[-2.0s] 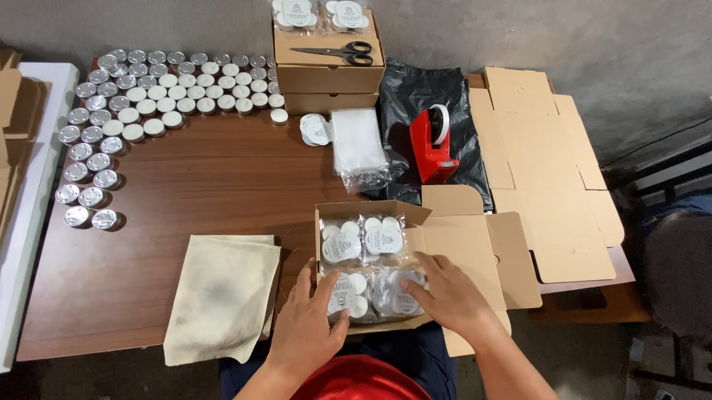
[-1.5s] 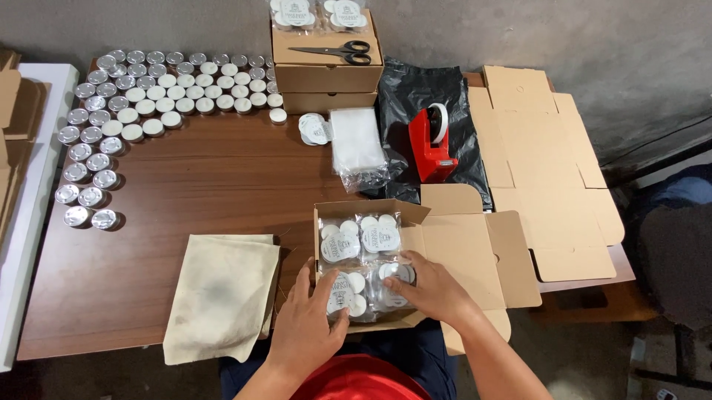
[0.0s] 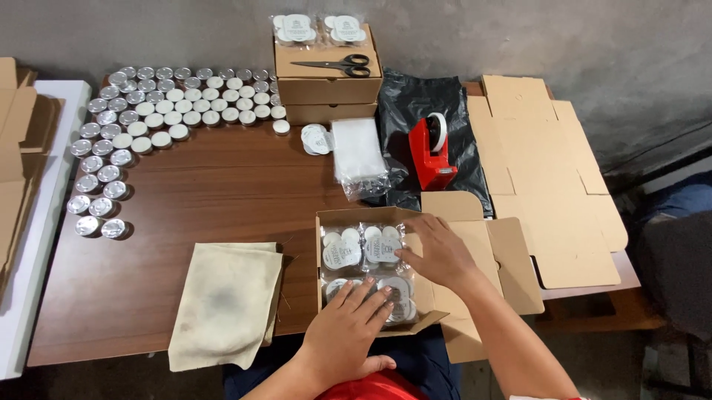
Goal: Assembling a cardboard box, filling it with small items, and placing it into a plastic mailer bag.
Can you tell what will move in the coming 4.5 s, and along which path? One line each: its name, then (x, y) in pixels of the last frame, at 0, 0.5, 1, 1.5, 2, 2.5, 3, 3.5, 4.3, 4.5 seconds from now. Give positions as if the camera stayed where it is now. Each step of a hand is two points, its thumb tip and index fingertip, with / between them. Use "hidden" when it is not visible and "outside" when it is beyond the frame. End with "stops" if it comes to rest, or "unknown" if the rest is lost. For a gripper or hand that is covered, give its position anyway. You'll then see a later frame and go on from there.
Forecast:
left hand: (398, 367)/(391, 305) (396, 366)/(393, 306) (395, 363)/(393, 305) (395, 364)/(393, 306) (394, 364)/(391, 307) (392, 362)/(393, 304) (390, 353)/(391, 305) (392, 358)/(392, 303) (329, 216)/(333, 209) (322, 218)/(329, 210)
right hand: (398, 251)/(403, 225) (388, 245)/(394, 225) (393, 241)/(399, 240) (393, 244)/(399, 229) (397, 247)/(400, 235) (400, 244)/(396, 232) (424, 228)/(433, 201) (408, 257)/(402, 243) (493, 336)/(500, 320) (485, 344)/(492, 325)

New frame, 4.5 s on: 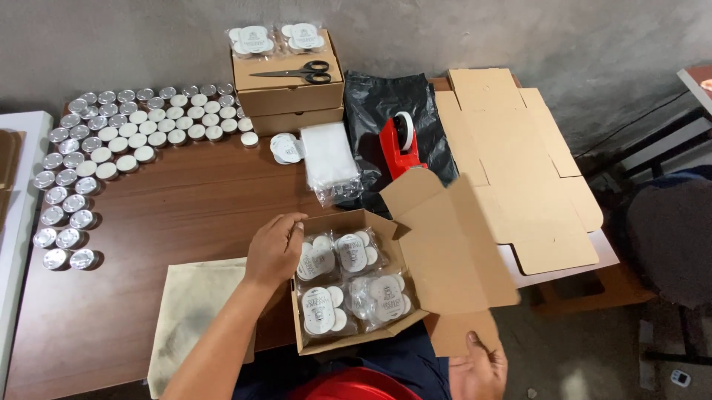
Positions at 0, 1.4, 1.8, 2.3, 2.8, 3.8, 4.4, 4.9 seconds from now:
clear pack of tealight candles: (380, 299) (380, 299) (383, 267) (382, 282) (384, 296) (365, 254) stops
left hand: (296, 227)/(305, 218) (367, 221)/(360, 232) (389, 241)/(372, 239) (394, 264)/(397, 250) (376, 295)/(378, 289) (364, 237)/(358, 238) (358, 221)/(355, 224) (356, 222)/(343, 187)
right hand: (470, 337)/(477, 317) (403, 308)/(434, 273) (410, 308)/(415, 281) (408, 306)/(425, 272) (407, 307)/(420, 273) (409, 306)/(399, 291) (411, 317)/(408, 300) (407, 320)/(409, 309)

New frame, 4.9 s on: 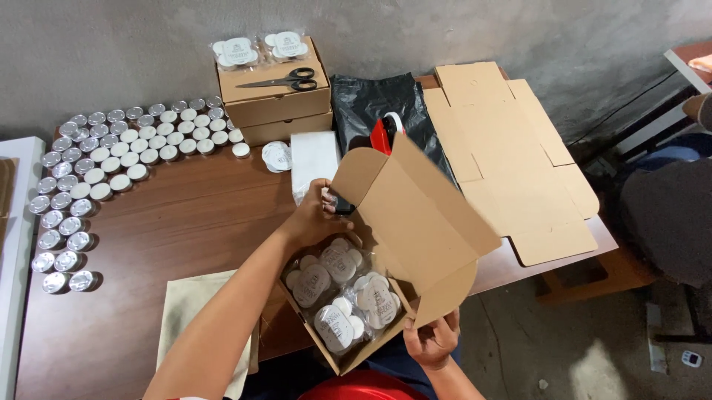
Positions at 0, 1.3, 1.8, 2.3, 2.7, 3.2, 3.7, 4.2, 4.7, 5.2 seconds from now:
brown cardboard box with hinged lid: (356, 283) (343, 265) (343, 265) (336, 273) stops
left hand: (351, 226)/(336, 192) (318, 240)/(324, 198) (287, 244)/(288, 223) (282, 257)/(279, 204) (295, 263)/(288, 220) (269, 265)/(286, 220) (248, 265)/(271, 216) (253, 287)/(280, 229) (299, 269)/(278, 221) (289, 269)/(280, 227)
right hand: (409, 320)/(411, 310) (392, 259)/(412, 232) (377, 270)/(386, 230) (398, 259)/(386, 223) (388, 251)/(382, 230) (400, 261)/(384, 236) (406, 263)/(395, 240) (399, 261)/(394, 233) (390, 293)/(384, 284) (383, 280)/(368, 279)

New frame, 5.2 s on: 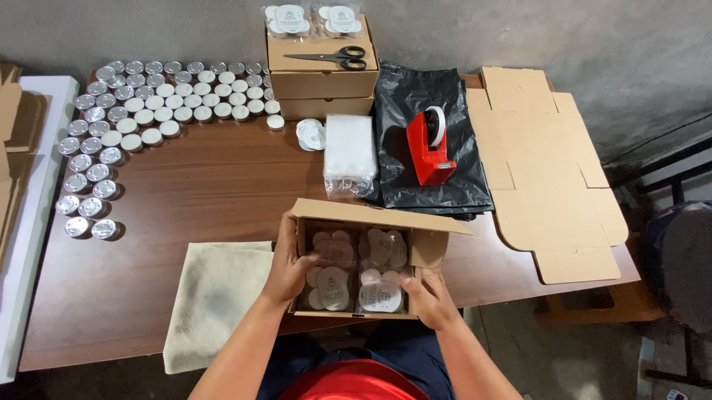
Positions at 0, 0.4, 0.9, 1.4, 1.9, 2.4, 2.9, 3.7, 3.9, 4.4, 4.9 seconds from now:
brown cardboard box with hinged lid: (359, 263) (357, 265) (358, 271) (353, 271) (355, 277) (349, 286) (353, 275) (346, 248) stops
red tape dispenser: (429, 148) (429, 148) (429, 148) (429, 148) (429, 148) (429, 148) (429, 148) (429, 148) (429, 148) (429, 143) (539, 143)
left hand: (318, 251)/(311, 207) (290, 252)/(308, 202) (281, 284)/(311, 224) (291, 268)/(305, 217) (307, 299)/(306, 224) (299, 329)/(305, 253) (326, 326)/(301, 254) (316, 290)/(318, 266) (317, 290)/(322, 271) stops
right hand: (404, 276)/(387, 272) (417, 263)/(413, 232) (411, 272)/(419, 229) (402, 299)/(408, 254) (406, 282)/(412, 243) (408, 337)/(404, 259) (380, 326)/(401, 263) (383, 288)/(401, 255) (410, 274)/(414, 242) (420, 171)/(446, 156) (524, 169)/(550, 160)

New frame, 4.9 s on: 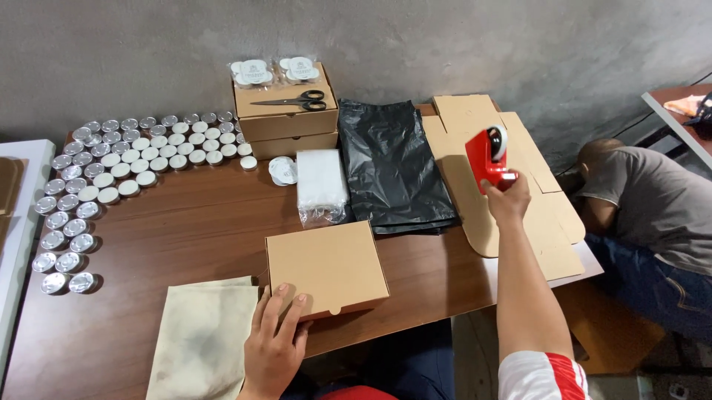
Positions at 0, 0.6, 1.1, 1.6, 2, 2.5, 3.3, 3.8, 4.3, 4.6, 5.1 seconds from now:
black plastic mailer bag: (394, 164) (394, 164) (400, 171) (412, 194) (356, 227) (330, 263) (182, 271) (75, 240) (114, 335) (153, 354) (153, 354)
left hand: (299, 318)/(302, 298) (304, 318)/(302, 298) (313, 329)/(303, 298) (299, 291)/(267, 219) (277, 282)/(281, 267) (294, 277)/(279, 269) (94, 332)/(22, 304) outside (238, 285)/(250, 261) (258, 313)/(267, 288) (254, 312)/(262, 284)
right hand: (484, 183)/(506, 173) (402, 226)/(401, 196) (478, 189)/(463, 170) (525, 179)/(520, 160) (455, 179)/(451, 173) (317, 320)/(329, 268) (327, 327)/(320, 275) (346, 313)/(332, 253) (348, 311)/(334, 253) (349, 312)/(333, 255) (347, 311)/(338, 259)

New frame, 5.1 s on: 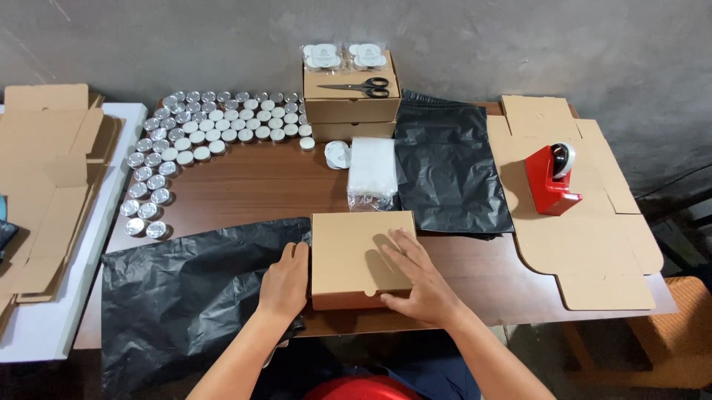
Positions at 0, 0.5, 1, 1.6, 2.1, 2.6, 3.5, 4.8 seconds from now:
brown cardboard box with hinged lid: (362, 258) (362, 258) (363, 257) (363, 258) (394, 260) (376, 268) (378, 272) (394, 274)
black plastic mailer bag: (198, 300) (198, 300) (198, 300) (198, 300) (198, 300) (198, 300) (198, 300) (253, 275)
left hand: (292, 282)/(303, 258) (302, 288)/(306, 270) (333, 275)/(313, 252) (333, 298)/(314, 248) (321, 293)/(309, 231) (345, 306)/(337, 232) (330, 316)/(339, 241) (330, 229)/(302, 248)
right hand: (380, 298)/(379, 246) (382, 296)/(402, 240) (384, 295)/(412, 235) (390, 295)/(421, 244) (426, 287)/(455, 247) (404, 341)/(440, 249) (404, 332)/(418, 274) (409, 345)/(441, 292)

